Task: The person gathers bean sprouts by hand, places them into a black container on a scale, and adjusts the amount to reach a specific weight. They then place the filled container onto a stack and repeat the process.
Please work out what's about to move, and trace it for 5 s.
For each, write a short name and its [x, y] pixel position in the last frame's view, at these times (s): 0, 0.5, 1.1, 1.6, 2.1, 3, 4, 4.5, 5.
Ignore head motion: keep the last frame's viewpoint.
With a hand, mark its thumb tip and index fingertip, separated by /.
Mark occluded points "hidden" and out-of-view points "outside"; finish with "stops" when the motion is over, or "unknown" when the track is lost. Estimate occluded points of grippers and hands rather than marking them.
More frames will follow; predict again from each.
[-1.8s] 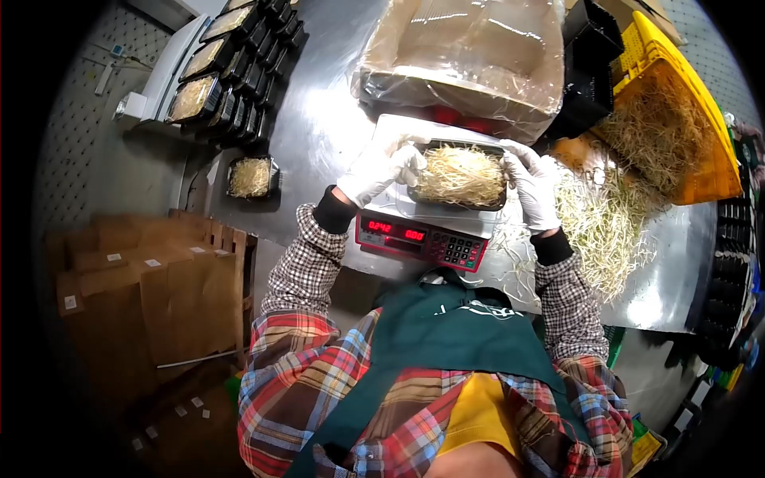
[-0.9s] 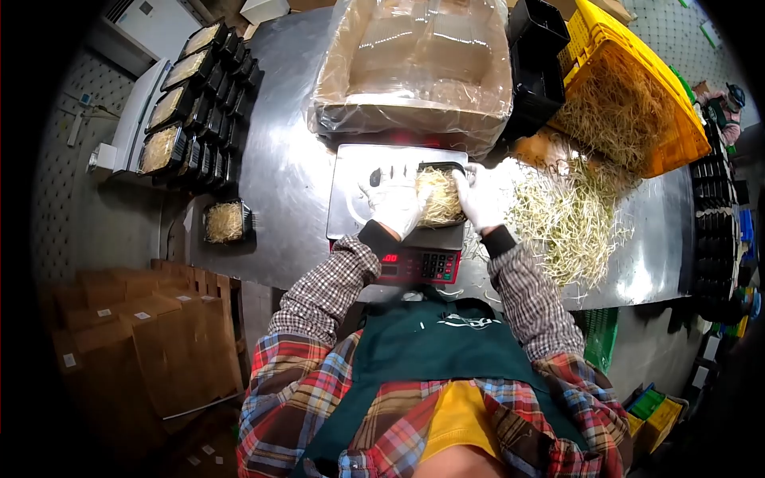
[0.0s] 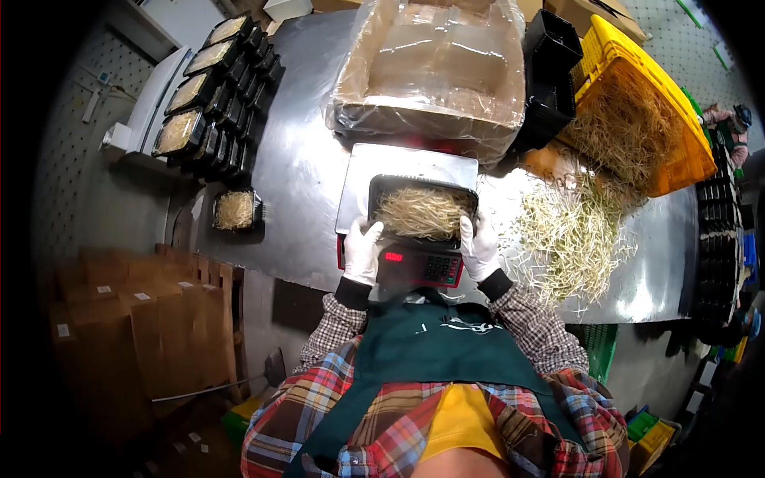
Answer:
black plastic tray: [422, 214] [313, 221] [230, 213] [232, 194] stops
clear plastic lid: [422, 213] [313, 220] [227, 212] [223, 190] stops
bunch of bean sprouts: hidden hidden hidden hidden hidden hidden [632, 110] [597, 210] [573, 206]
loose pile of bean sprouts: [570, 239] [570, 239] [570, 239] [570, 239] [584, 247] [585, 259] stops
left hand: [381, 223]/[374, 215] [267, 236]/[264, 231] [216, 217]/[228, 225] [224, 185]/[215, 194] [507, 215]/[486, 191] [612, 144]/[630, 125] [633, 79]/[634, 72] [568, 214]/[570, 164] [554, 204]/[558, 165]
right hand: [460, 217]/[473, 200] [407, 214]/[401, 213] [464, 238]/[464, 242] [486, 295]/[489, 269] [543, 282]/[547, 260] [656, 188]/[668, 172] [646, 119]/[648, 106] [623, 226]/[625, 175] [588, 217]/[580, 170]

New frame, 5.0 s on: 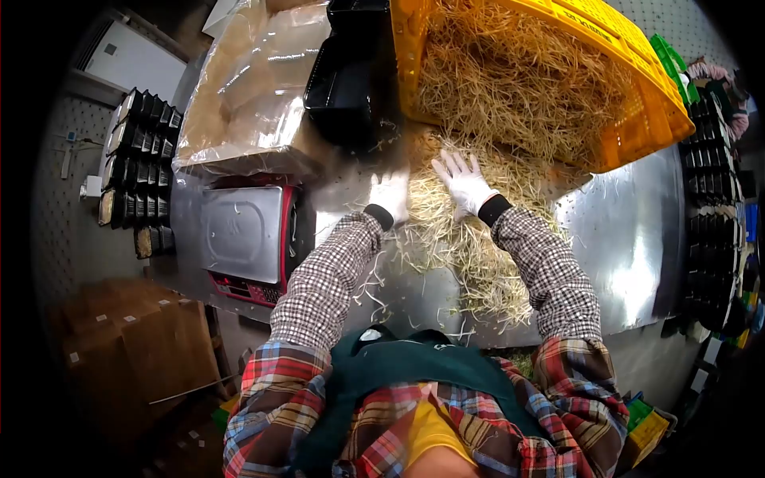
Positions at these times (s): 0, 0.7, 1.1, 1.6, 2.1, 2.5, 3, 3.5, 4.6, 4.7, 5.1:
black plastic tray: [357, 8] [357, 8] [357, 8] [357, 8] [357, 8] [357, 8] [364, 11] [314, 53] [235, 227] [232, 239] [212, 252]
bunch of bean sprouts: [430, 209] [420, 242] [401, 241] [419, 233] [405, 241] [399, 249] [411, 226] [451, 189] [250, 235] [235, 239] [208, 252]
loose pile of bean sprouts: [500, 263] [509, 251] [507, 243] stops
left hand: [405, 210]/[404, 160] [396, 257]/[402, 226] [398, 244]/[393, 182] [397, 226]/[396, 208] [373, 252]/[374, 212] [375, 275]/[375, 247] [339, 48]/[325, 46] [254, 46]/[260, 37] [236, 253]/[206, 216] [232, 258]/[214, 213] [205, 263]/[204, 219]
right hand: [458, 221]/[436, 160] [512, 197]/[497, 168] [417, 253]/[408, 190] [465, 213]/[460, 213] [419, 225]/[433, 175] [408, 234]/[417, 175] [414, 222]/[424, 172] [449, 198]/[448, 186] [226, 244]/[217, 226] [229, 241]/[218, 222] [215, 249]/[190, 228]

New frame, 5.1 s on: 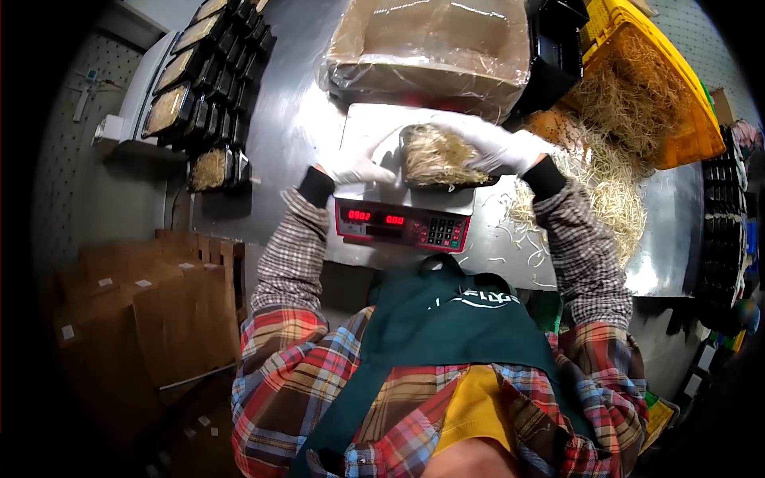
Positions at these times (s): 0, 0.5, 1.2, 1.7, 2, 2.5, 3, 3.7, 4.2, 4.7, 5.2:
bunch of bean sprouts: [442, 155] [456, 157] [462, 155] [453, 156] [458, 156] [450, 154] [452, 156] [450, 155] [444, 154] [453, 155] [455, 155]
left hand: [391, 178]/[395, 125] [459, 162]/[449, 124] [443, 147]/[437, 123] [453, 183]/[451, 125] [450, 183]/[455, 128] [437, 178]/[423, 116] [453, 169]/[452, 131] [419, 163]/[430, 132] [388, 147]/[383, 126] [451, 159]/[449, 129] [451, 156]/[452, 129]
right hand: [449, 155]/[425, 120] [470, 157]/[455, 115] [555, 134]/[550, 131] [463, 171]/[466, 134] [482, 167]/[474, 132] [482, 131]/[490, 110] [461, 155]/[459, 134] [479, 163]/[480, 134] [465, 165]/[463, 147] [586, 156]/[617, 97] unknown

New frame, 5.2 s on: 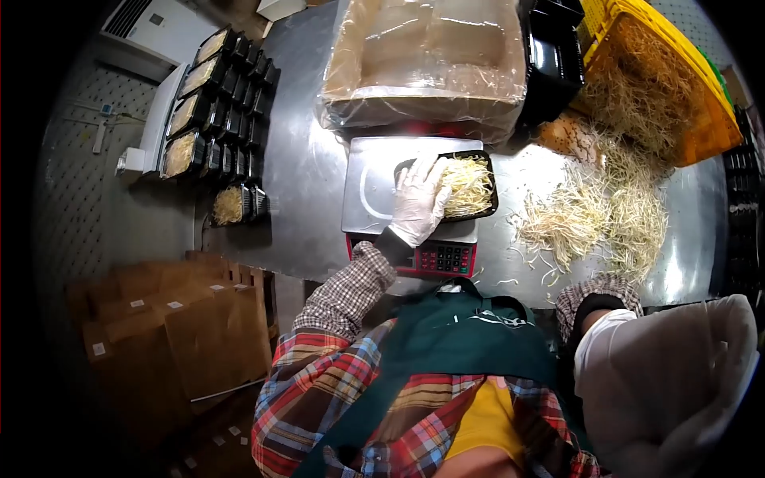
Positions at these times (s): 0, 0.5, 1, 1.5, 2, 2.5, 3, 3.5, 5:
black plastic tray: [447, 186] [451, 187] [447, 187] [446, 188] [446, 188] [446, 188] [446, 188] [446, 188] [223, 201]
clear plastic lid: hidden hidden hidden hidden hidden [414, 96] [443, 188] [443, 190] [218, 200]
bunch of bean sprouts: [452, 186] [454, 188] [452, 187] [448, 187] [448, 187] [448, 187] [448, 187] [448, 187] [221, 198]
left hand: [446, 189]/[444, 162] [442, 178]/[443, 145] [450, 191]/[460, 167] [409, 92]/[409, 76] [377, 40]/[369, 42] [390, 122]/[403, 114] [440, 179]/[427, 150] [438, 184]/[423, 153] [223, 190]/[203, 198]

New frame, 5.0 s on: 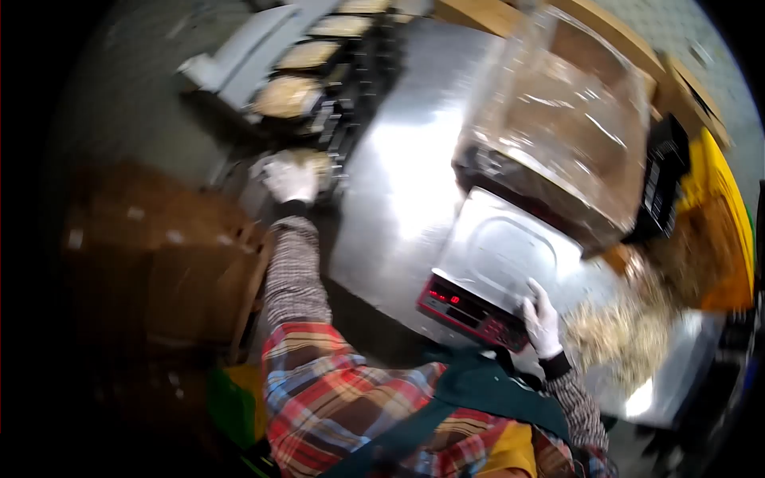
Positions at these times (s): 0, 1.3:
black plastic tray: [304, 174] [617, 299]
clear plastic lid: [301, 172] [624, 297]
bunch of bean sprouts: [304, 171] [624, 298]
left hand: [306, 162]/[277, 157] [649, 349]/[662, 341]
right hand: [526, 301]/[532, 280] [649, 357]/[661, 342]

